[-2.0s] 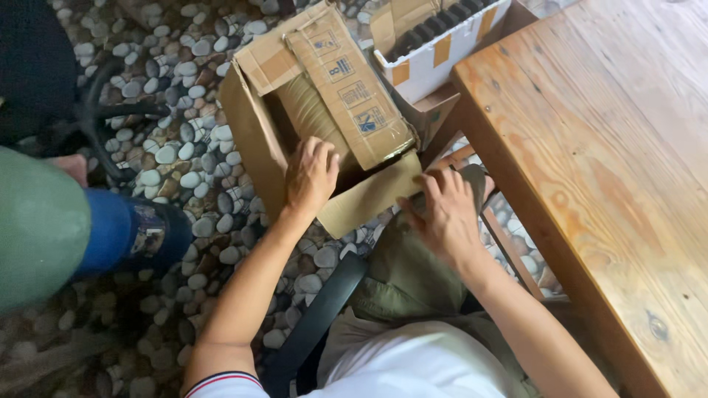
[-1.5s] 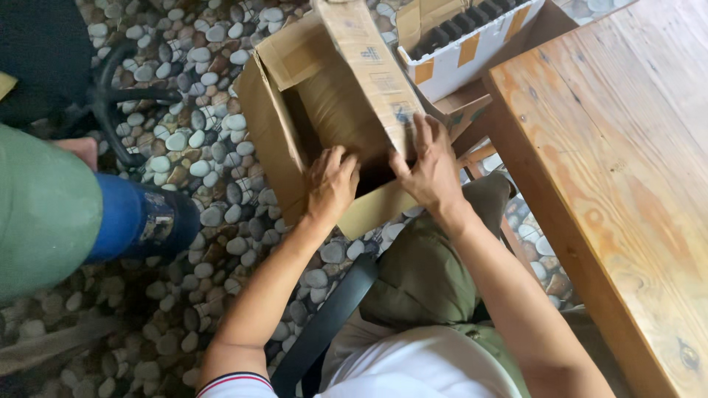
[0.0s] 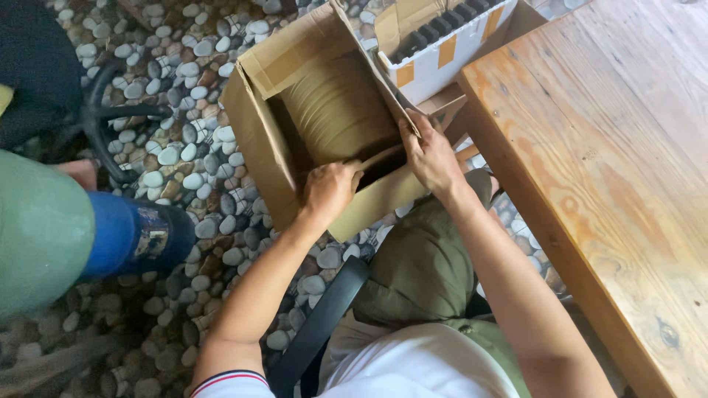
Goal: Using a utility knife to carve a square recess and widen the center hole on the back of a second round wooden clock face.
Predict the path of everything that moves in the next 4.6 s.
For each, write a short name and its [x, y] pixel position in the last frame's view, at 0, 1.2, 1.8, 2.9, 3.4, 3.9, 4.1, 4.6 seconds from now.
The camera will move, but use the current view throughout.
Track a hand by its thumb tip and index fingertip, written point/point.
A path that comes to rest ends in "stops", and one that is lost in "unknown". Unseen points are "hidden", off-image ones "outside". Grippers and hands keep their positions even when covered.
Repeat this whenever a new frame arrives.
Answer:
round wooden clock face: [374, 160] [526, 174] [697, 277] outside outside outside outside outside
brown cardboard box with blue printed flap: [330, 119] [465, 188] stops
left hand: [360, 184]/[360, 181] [461, 147]/[465, 138] [707, 268]/[693, 258] outside outside outside [685, 335]/[695, 315] [683, 336]/[681, 333]
right hand: [401, 127]/[403, 114] [581, 212]/[582, 190] outside outside unknown

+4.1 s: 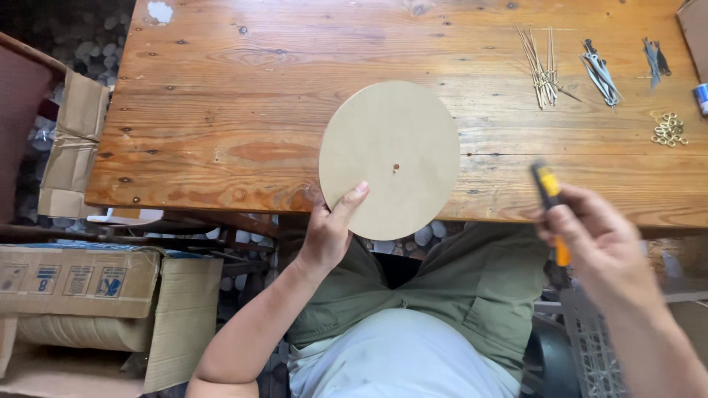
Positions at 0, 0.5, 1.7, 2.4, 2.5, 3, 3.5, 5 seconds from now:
round wooden clock face: [391, 161] [382, 171] [390, 183] [392, 186] [392, 186] [394, 187] stops
yellow and black utility knife: [552, 212] [421, 223] [419, 230] [406, 255] [407, 255] [406, 262] [424, 260] [430, 202]
left hand: [365, 195]/[367, 172] [361, 199]/[366, 195] [375, 231]/[381, 229] [379, 242]/[382, 241] [378, 242]/[381, 241] [381, 244]/[382, 242] [379, 239]/[382, 228] [371, 217]/[385, 206]
right hand: [557, 222]/[551, 198] [436, 226]/[425, 195] [425, 246]/[420, 207] [422, 249]/[413, 221] [423, 250]/[414, 221] [420, 253]/[414, 229] [441, 245]/[423, 225] [436, 211]/[429, 197]

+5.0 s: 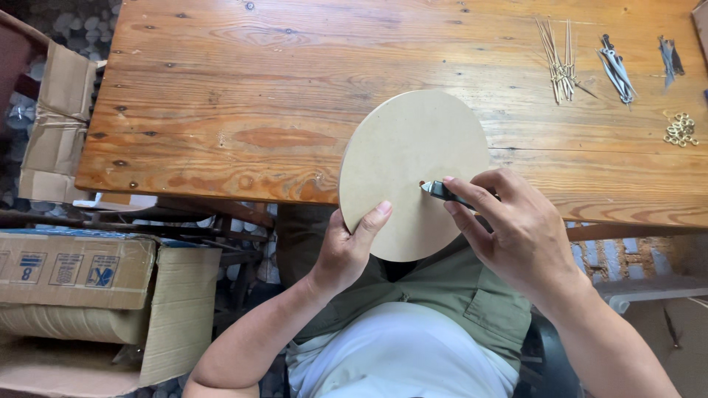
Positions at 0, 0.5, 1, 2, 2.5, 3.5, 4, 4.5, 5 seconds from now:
yellow and black utility knife: [470, 198] [489, 187] [493, 187] [486, 194] [487, 199] [453, 215] [455, 259] [445, 248] [436, 248]
left hand: [388, 210]/[401, 200] [381, 212]/[394, 201] [386, 216]/[399, 204] [387, 221]/[403, 205] [390, 222]/[404, 211] [398, 236]/[393, 192] [398, 239]/[399, 211] [378, 232]/[402, 193] [370, 213]/[386, 229]
right hand: [455, 206]/[448, 191] [459, 203]/[451, 183] [456, 202]/[445, 183] [456, 202]/[448, 186] [453, 206]/[443, 189] [450, 226]/[446, 217] [446, 222]/[420, 238] [440, 219]/[419, 229] [433, 217]/[413, 221]

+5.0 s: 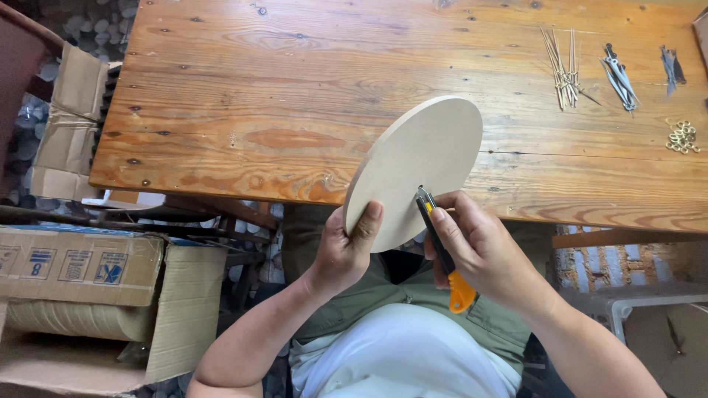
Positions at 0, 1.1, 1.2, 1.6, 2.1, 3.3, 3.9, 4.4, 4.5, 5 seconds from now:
yellow and black utility knife: [442, 249] [444, 255] [446, 253] [443, 252] [434, 261] [501, 175] [502, 158] [496, 147] [491, 145] [497, 161]
left hand: [378, 213]/[393, 230] [373, 221]/[384, 200] [372, 222]/[379, 202] [372, 226]/[386, 210] [386, 233]/[389, 195] [366, 211]/[377, 198] [367, 207]/[386, 191] [366, 205]/[388, 191] [368, 205]/[391, 192] [370, 209]/[390, 195]
right hand: [440, 219]/[420, 222] [455, 227]/[431, 220] [455, 224]/[433, 218] [444, 223]/[420, 222] [440, 224]/[410, 225] [468, 181]/[450, 176] [487, 164]/[451, 188] [481, 171]/[442, 185] [481, 172]/[442, 186] [483, 170]/[436, 181]

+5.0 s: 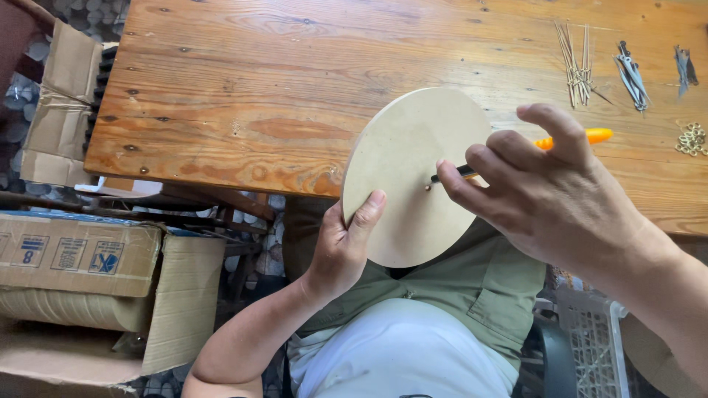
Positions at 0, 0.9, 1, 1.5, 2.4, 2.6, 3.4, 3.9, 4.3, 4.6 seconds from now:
round wooden clock face: [419, 178] [421, 173] [421, 173] [421, 175] [422, 183] [424, 187] [422, 180] [422, 161] [461, 122] [451, 137]
yellow and black utility knife: [514, 158] [495, 204] [509, 206] [503, 197] [519, 179] [519, 178] [538, 168] [528, 177] [554, 201] [559, 209]
left hand: [379, 204]/[399, 190] [374, 210]/[393, 207] [374, 210]/[394, 201] [379, 215]/[393, 228] [385, 211]/[368, 246] [385, 210]/[383, 241] [375, 198]/[396, 202] [361, 173]/[376, 157] [380, 161]/[355, 118] [401, 151]/[421, 142]
right hand: [499, 167]/[449, 177] [472, 221]/[474, 180] [459, 231]/[467, 174] [455, 211]/[471, 194] [465, 209]/[464, 188] [503, 186]/[462, 191] [481, 217]/[482, 168] [501, 169]/[508, 183] [519, 177]/[529, 183] [480, 208]/[475, 210]

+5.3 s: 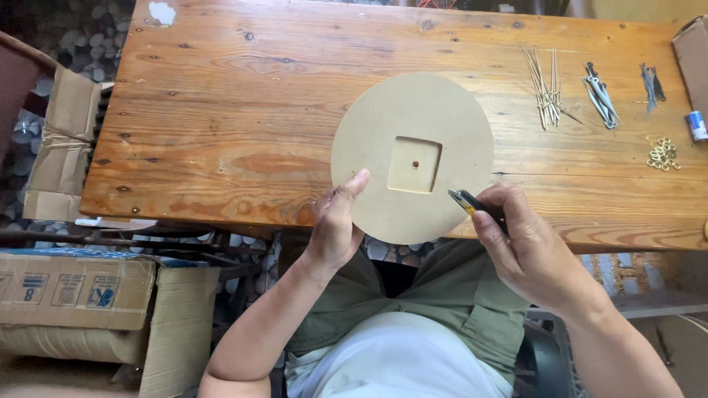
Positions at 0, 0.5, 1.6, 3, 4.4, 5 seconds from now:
yellow and black utility knife: [485, 214] [462, 190] [437, 175] [451, 216] [444, 210] [442, 212]
left hand: [365, 181]/[379, 171] [367, 185]/[380, 184] [376, 177]/[391, 198] [392, 194]/[393, 218] [392, 199]/[395, 215] [397, 203]/[401, 202]
right hand: [478, 225]/[475, 211] [446, 199]/[448, 176] [444, 195]/[441, 188] [440, 197]/[437, 192] [434, 195]/[430, 193] [433, 194]/[428, 192]

